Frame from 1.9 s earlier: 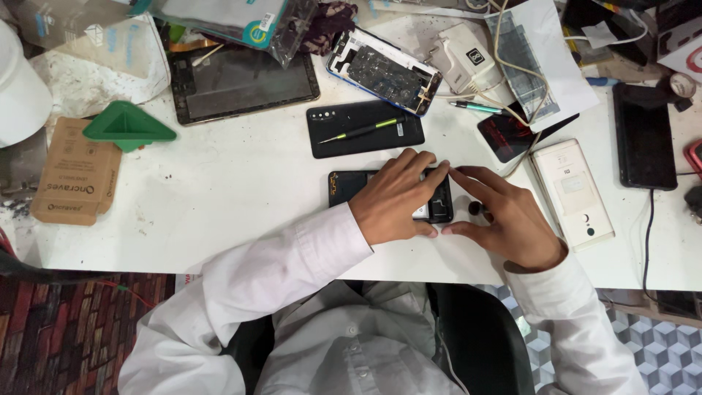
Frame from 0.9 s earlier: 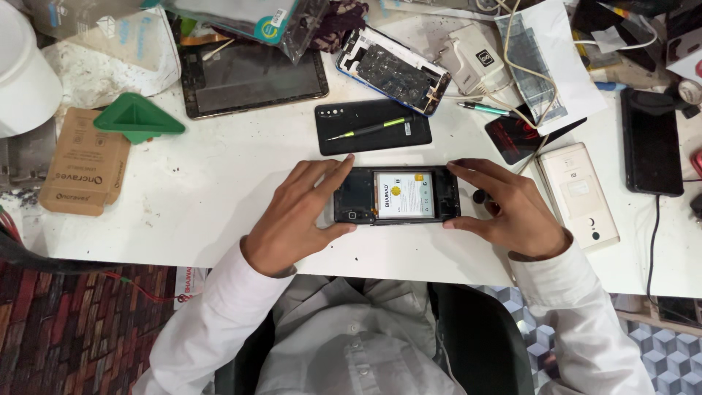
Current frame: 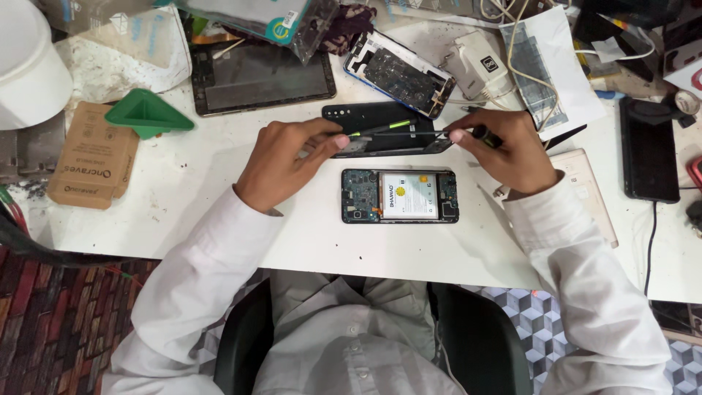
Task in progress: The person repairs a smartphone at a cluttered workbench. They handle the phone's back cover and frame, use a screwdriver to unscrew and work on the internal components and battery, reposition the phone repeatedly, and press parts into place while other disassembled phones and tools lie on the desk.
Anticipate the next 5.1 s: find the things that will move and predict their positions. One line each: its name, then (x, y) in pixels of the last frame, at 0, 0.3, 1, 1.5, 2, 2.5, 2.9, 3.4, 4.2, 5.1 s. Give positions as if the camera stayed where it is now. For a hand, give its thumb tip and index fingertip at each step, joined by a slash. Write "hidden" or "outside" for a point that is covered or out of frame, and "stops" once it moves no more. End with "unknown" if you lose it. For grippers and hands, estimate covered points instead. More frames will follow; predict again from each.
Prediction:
black plastic phone mid-frame: (393, 142) (391, 129) (392, 139) (391, 136) (393, 135) (392, 134) (396, 130) (418, 161) (406, 148) (411, 162)
black and green precision screwdriver: (487, 136) (481, 130) (477, 138) (472, 138) (474, 136) (475, 132) (482, 134) (501, 160) (508, 169) (514, 173)
left hand: (343, 143)/(336, 132) (338, 139)/(328, 133) (336, 142)/(321, 146) (335, 141)/(324, 144) (339, 143)/(332, 145) (340, 172)/(342, 122) (336, 159)/(333, 118) (351, 179)/(353, 135) (336, 146)/(339, 132) (350, 162)/(339, 164)
right hand: (453, 138)/(451, 130) (455, 139)/(458, 132) (454, 161)/(442, 133) (451, 158)/(442, 143) (458, 155)/(447, 134) (456, 150)/(447, 135) (456, 148)/(458, 147) (471, 165)/(458, 146) (470, 171)/(476, 144) (472, 173)/(484, 156)

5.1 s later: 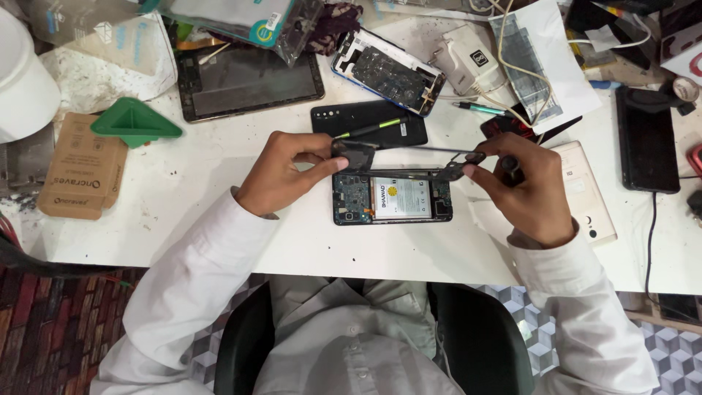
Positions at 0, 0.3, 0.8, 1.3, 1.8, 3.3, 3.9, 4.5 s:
black plastic phone mid-frame: (406, 160) (403, 181) (397, 196) (394, 197) (393, 198) (370, 152) (362, 149) (362, 150)
black and green precision screwdriver: (510, 168) (507, 197) (490, 231) (488, 225) (487, 219) (523, 205) (523, 194) (488, 206)
left hand: (344, 162)/(333, 165) (336, 193)/(357, 172) (356, 246)/(378, 190) (344, 231)/(375, 177) (347, 237)/(375, 179) (329, 196)/(335, 126) (329, 195)/(333, 135) (415, 241)/(441, 211)
right hand: (468, 168)/(479, 151) (480, 189)/(474, 174) (476, 223)/(456, 210) (460, 232)/(453, 206) (455, 226)/(452, 197) (524, 198)/(491, 198) (497, 204)/(566, 166) (469, 216)/(524, 192)

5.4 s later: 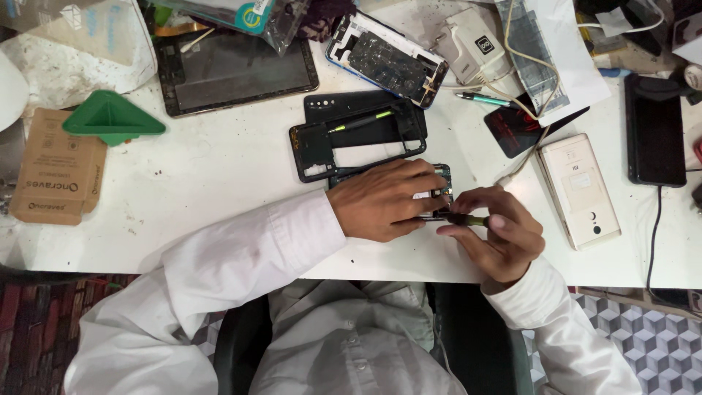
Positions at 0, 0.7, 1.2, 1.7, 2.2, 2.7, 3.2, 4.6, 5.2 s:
black and green precision screwdriver: (469, 221) (473, 215) (474, 214) (477, 211) (479, 209) (474, 209) (476, 208) (454, 224) (450, 215)
right hand: (442, 229)/(492, 213) (449, 224)/(501, 205) (454, 222)/(505, 206) (459, 217)/(504, 196) (464, 227)/(513, 209) (454, 220)/(494, 195) (462, 226)/(506, 203) (452, 227)/(449, 215) (448, 220)/(448, 205)

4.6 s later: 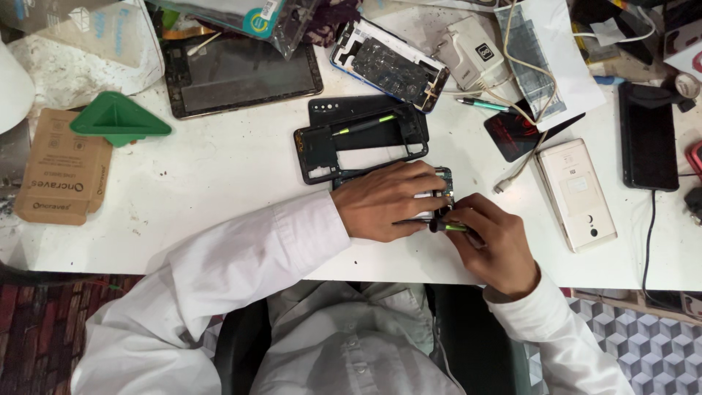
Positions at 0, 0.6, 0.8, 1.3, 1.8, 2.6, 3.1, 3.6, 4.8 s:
black and green precision screwdriver: (453, 227) (449, 218) (463, 207) (442, 221) (437, 219) (508, 219) (507, 212) (504, 221) (488, 218)
right hand: (451, 230)/(448, 219) (447, 224)/(447, 208) (452, 217)/(458, 206) (445, 229)/(444, 216) (444, 225)/(450, 212) (487, 207)/(477, 205) (502, 211)/(507, 193) (498, 216)/(507, 202) (478, 225)/(523, 215)

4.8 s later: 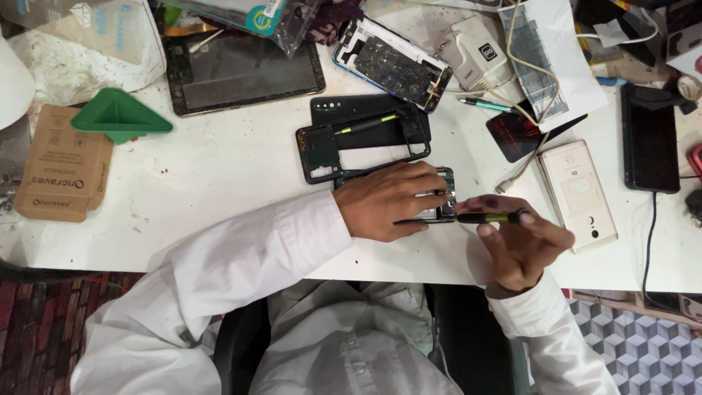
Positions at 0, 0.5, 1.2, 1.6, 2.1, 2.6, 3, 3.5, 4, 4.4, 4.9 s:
black and green precision screwdriver: (489, 218) (484, 222) (485, 221) (496, 228) (453, 246) (463, 225) (463, 221) (455, 207) (461, 205) stops
left hand: (420, 233)/(443, 202) (420, 232)/(442, 204) (420, 231)/(440, 207) (420, 231)/(443, 202) (419, 232)/(441, 203) (422, 230)/(455, 177) (422, 229)/(456, 181) (422, 229)/(454, 184) (421, 230)/(454, 183) stops
right hand: (479, 225)/(524, 216) (457, 227)/(517, 222) (465, 223)/(511, 219) (477, 223)/(494, 198) (450, 227)/(445, 217) (461, 228)/(452, 196) (449, 227)/(452, 194) (440, 226)/(453, 202) (446, 226)/(451, 191) (450, 211)/(460, 190) (446, 218)/(451, 194)

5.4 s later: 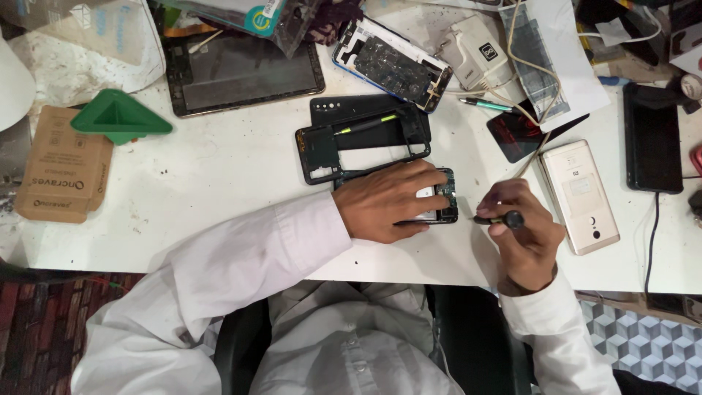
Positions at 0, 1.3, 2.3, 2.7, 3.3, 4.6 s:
black and green precision screwdriver: (500, 219) (497, 213) (478, 217) (485, 209) (480, 216) (451, 242)
right hand: (483, 226)/(484, 214) (497, 211)/(537, 209) (456, 225)/(504, 207) (460, 219)/(512, 196) (451, 240)/(505, 216) (460, 232)/(458, 222)

